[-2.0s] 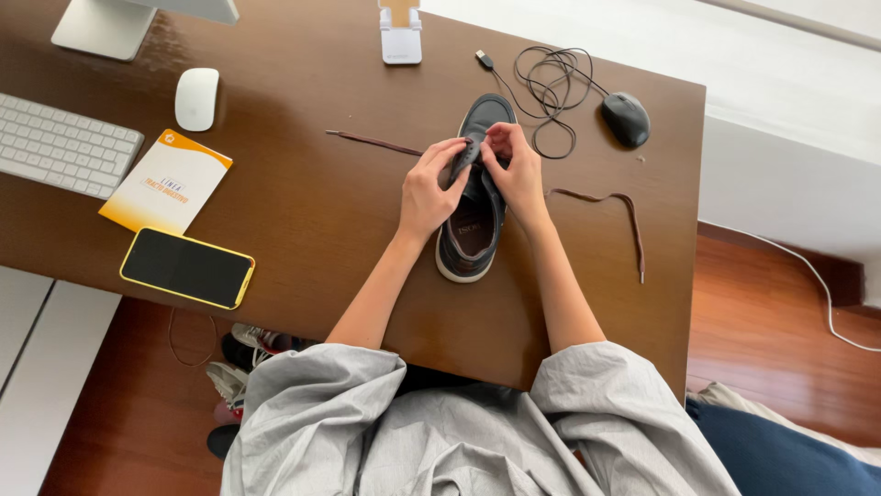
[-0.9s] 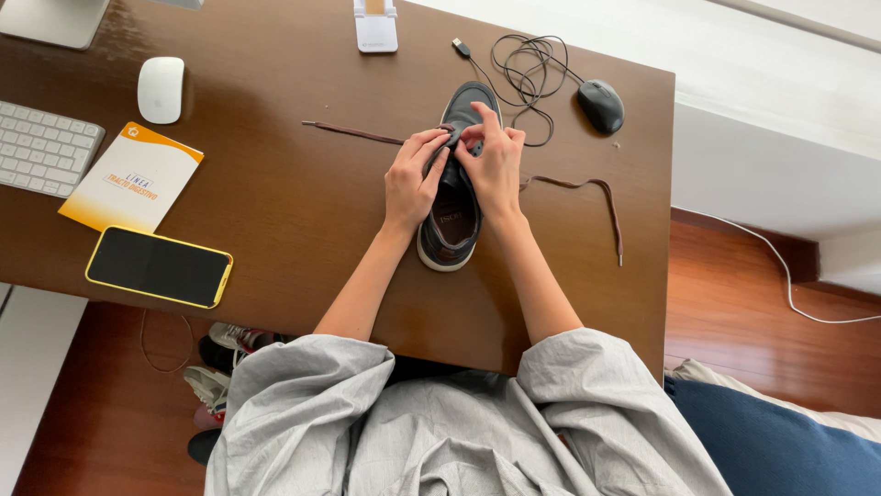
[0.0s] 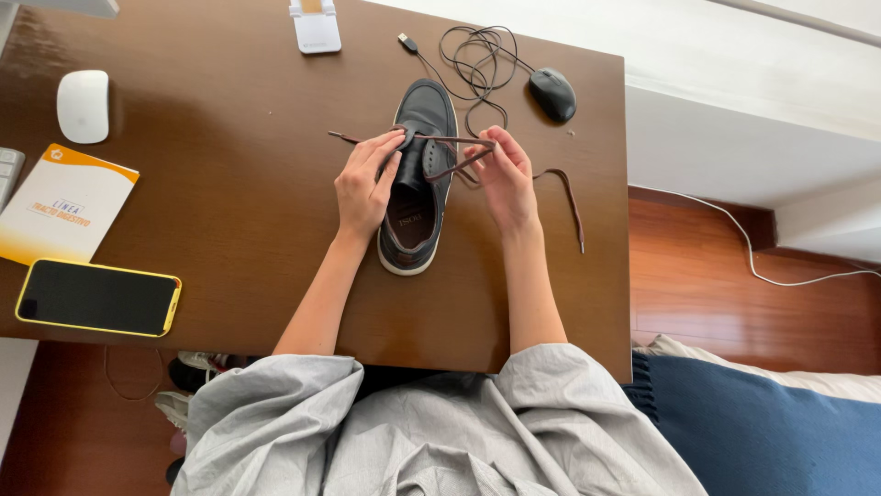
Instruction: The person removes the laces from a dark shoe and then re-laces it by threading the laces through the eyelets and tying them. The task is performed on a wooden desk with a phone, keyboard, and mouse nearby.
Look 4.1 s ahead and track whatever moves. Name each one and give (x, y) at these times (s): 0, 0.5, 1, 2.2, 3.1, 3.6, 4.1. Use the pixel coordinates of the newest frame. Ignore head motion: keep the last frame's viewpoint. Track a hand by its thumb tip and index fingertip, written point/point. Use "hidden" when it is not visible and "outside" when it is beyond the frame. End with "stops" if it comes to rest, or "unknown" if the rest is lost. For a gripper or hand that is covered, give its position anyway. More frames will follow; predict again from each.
brown shoelace: (479, 146) (440, 176) (432, 172) (446, 160) (437, 168) (465, 175) (466, 159)
left hand: (396, 153)/(401, 137) (401, 160)/(408, 143) (397, 160)/(406, 144) (399, 159)/(405, 145) (394, 157)/(402, 145) (396, 159)/(401, 146) (422, 193)/(423, 168)
right hand: (499, 149)/(492, 135) (429, 164)/(435, 146) (435, 159)/(435, 157) (452, 154)/(454, 147) (446, 153)/(441, 168) (480, 138)/(468, 151) (481, 140)/(476, 137)

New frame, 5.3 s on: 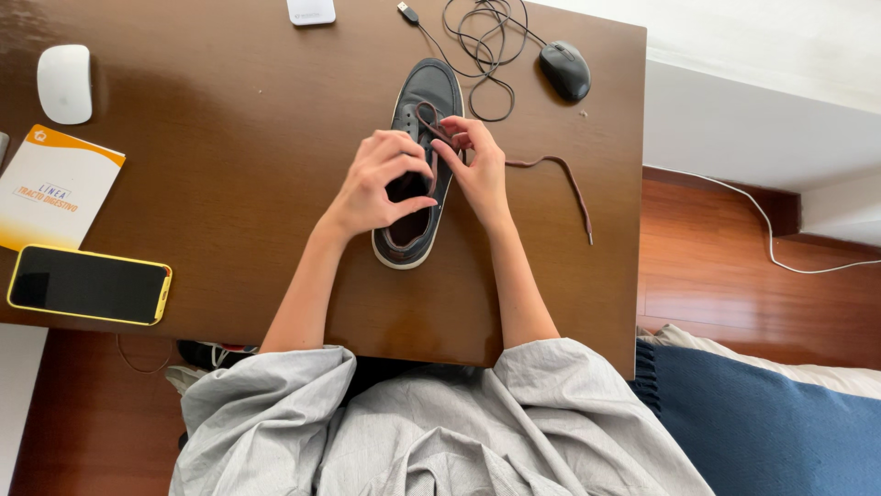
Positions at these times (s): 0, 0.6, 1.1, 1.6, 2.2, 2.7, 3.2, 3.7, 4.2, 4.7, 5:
brown shoelace: (443, 138) (456, 146) (446, 128) (436, 130) (485, 114) (531, 116) (526, 151) (528, 150) (527, 131) (526, 146) (529, 146)
left hand: (430, 202)/(424, 175) (407, 161)/(403, 137) (321, 112)/(321, 100) (404, 166)/(411, 147) (413, 136)/(406, 135) (410, 130)/(404, 130) (409, 139)/(406, 124) (409, 134)/(407, 131) stops
right hand: (437, 143)/(447, 122) (477, 124)/(470, 118) (467, 126)/(475, 112) (441, 135)/(442, 129) (509, 112)/(503, 106) (591, 113)/(582, 108) (441, 133)/(444, 129) (447, 132)/(450, 129) (565, 119)/(566, 118) (435, 135)/(438, 123) (442, 132)/(446, 126)

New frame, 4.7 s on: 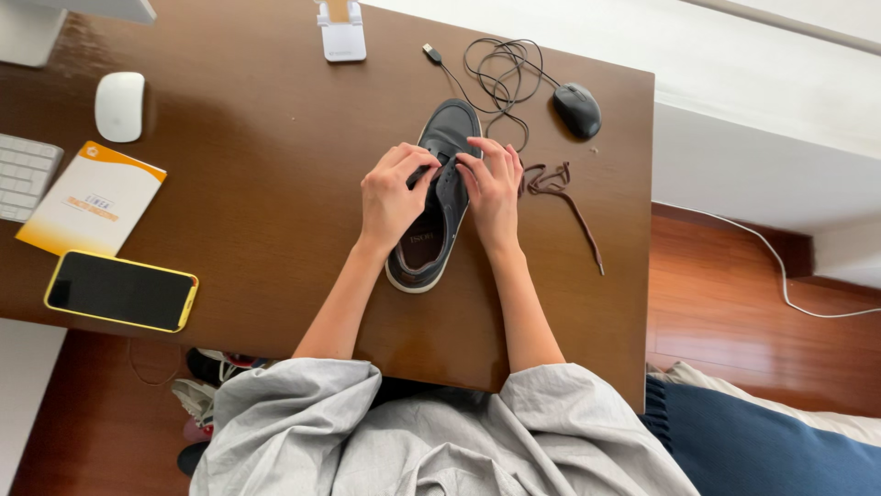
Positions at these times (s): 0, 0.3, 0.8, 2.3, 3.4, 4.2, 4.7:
brown shoelace: (545, 180) (547, 181) (507, 160) (518, 181) (479, 228) (461, 257) (435, 260)
left hand: (434, 167)/(433, 163) (432, 167)/(430, 166) (430, 164)/(424, 157) (429, 163)/(423, 159) (303, 208)/(310, 199) (179, 275)/(185, 261) (51, 272)/(44, 256)
right hand: (458, 167)/(461, 156) (464, 164)/(468, 159) (519, 160)/(526, 159) (543, 146)/(537, 141) (489, 231)/(477, 221) (708, 247)/(695, 234) (720, 248)/(709, 236)

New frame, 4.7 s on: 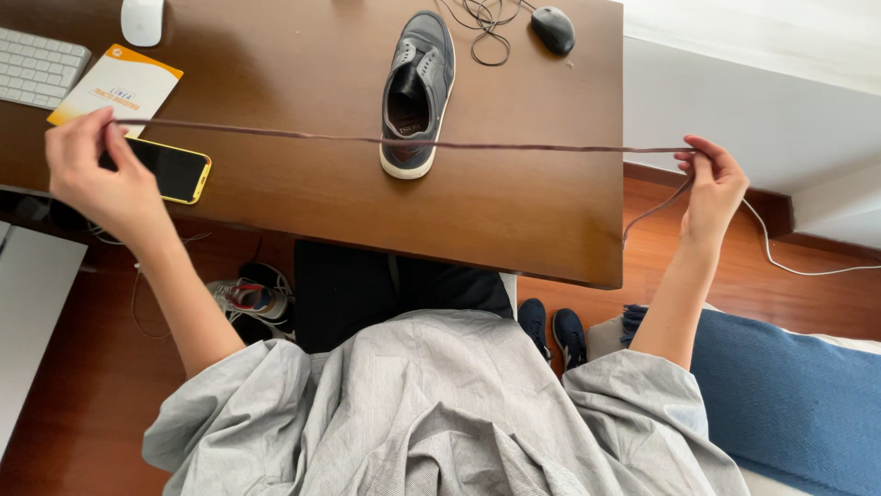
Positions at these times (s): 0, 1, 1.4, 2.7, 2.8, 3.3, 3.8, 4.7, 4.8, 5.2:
dark grey sneaker: (417, 95) (421, 92) (423, 103) (430, 113) stops
brown shoelace: (440, 145) (506, 190) (502, 184) (492, 194) (492, 194) (490, 198) stops
left hand: (110, 133)/(107, 114) (401, 77)/(408, 51) (409, 101)/(415, 88) (439, 83)/(430, 71) (439, 84)/(430, 74) (442, 91)/(439, 76) (440, 84)/(438, 66) (441, 86)/(449, 51) (441, 89)/(447, 49) (436, 82)/(448, 50)
right hand: (694, 151)/(685, 140) (531, 108)/(525, 104) (496, 78)/(491, 75) (460, 76)/(459, 67) (460, 76)/(459, 67) (464, 82)/(459, 68) (455, 82)/(458, 77) stops

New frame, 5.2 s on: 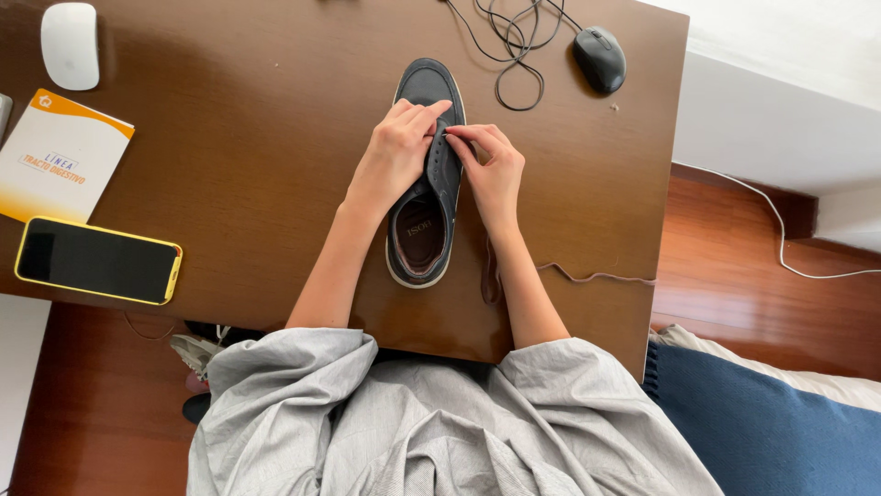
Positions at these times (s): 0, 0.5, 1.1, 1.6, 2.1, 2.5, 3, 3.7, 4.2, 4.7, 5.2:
dark grey sneaker: (425, 174) (426, 172) (427, 173) (427, 172) (427, 172) (420, 168) (417, 171) (411, 167) (413, 168) (407, 165) (406, 164)
brown shoelace: (489, 278) (489, 280) (525, 262) (520, 253) (515, 244) (513, 242) (511, 241) (495, 224) (501, 227) (493, 223) (480, 195)
left hand: (433, 135)/(448, 101) (430, 135)/(441, 116) (427, 134)/(442, 100) (425, 137)/(433, 127) (423, 140)/(429, 131) (405, 133)/(416, 120) (408, 127)/(411, 118) (345, 75)/(346, 75) (387, 83)/(388, 80) (364, 76)/(369, 49) (227, 58)/(227, 30)
right hand: (452, 139)/(454, 127) (451, 138)/(452, 127) (440, 145)/(445, 131) (426, 168)/(435, 154) (436, 163)/(446, 153) (442, 161)/(454, 154) (411, 172)/(424, 149) (433, 153)/(437, 150) (408, 174)/(409, 149) (428, 178)/(404, 159) (414, 172)/(396, 148)

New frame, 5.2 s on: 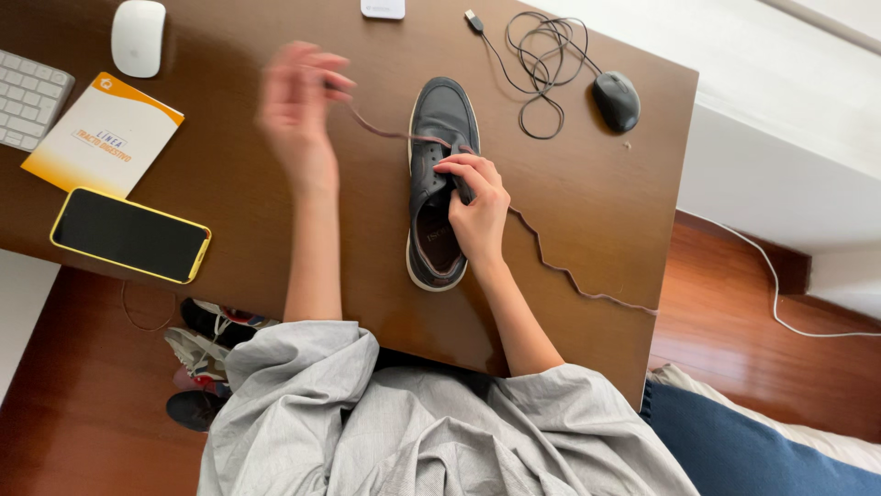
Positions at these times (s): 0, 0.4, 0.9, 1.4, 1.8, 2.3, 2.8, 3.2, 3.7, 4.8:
brown shoelace: (518, 215) (535, 236) (527, 215) (520, 212) (555, 238) (554, 236) (554, 236) (554, 237) (553, 235) (547, 231)
left hand: (308, 71)/(310, 47) (482, 172)/(488, 170) (488, 198)/(488, 112) (442, 169)/(440, 144) (438, 155)/(437, 130) (447, 153)/(446, 129) (447, 154)/(444, 129) (445, 152)/(440, 126) (447, 155)/(437, 126) (463, 172)/(442, 138)
right hand: (454, 190)/(442, 166) (479, 170)/(473, 156) (631, 153)/(613, 152) (563, 146)/(559, 136) (465, 163)/(475, 150) (464, 151)/(476, 141) (463, 153)/(474, 139) (460, 155)/(481, 130) (461, 151)/(482, 129) (452, 144)/(480, 135)

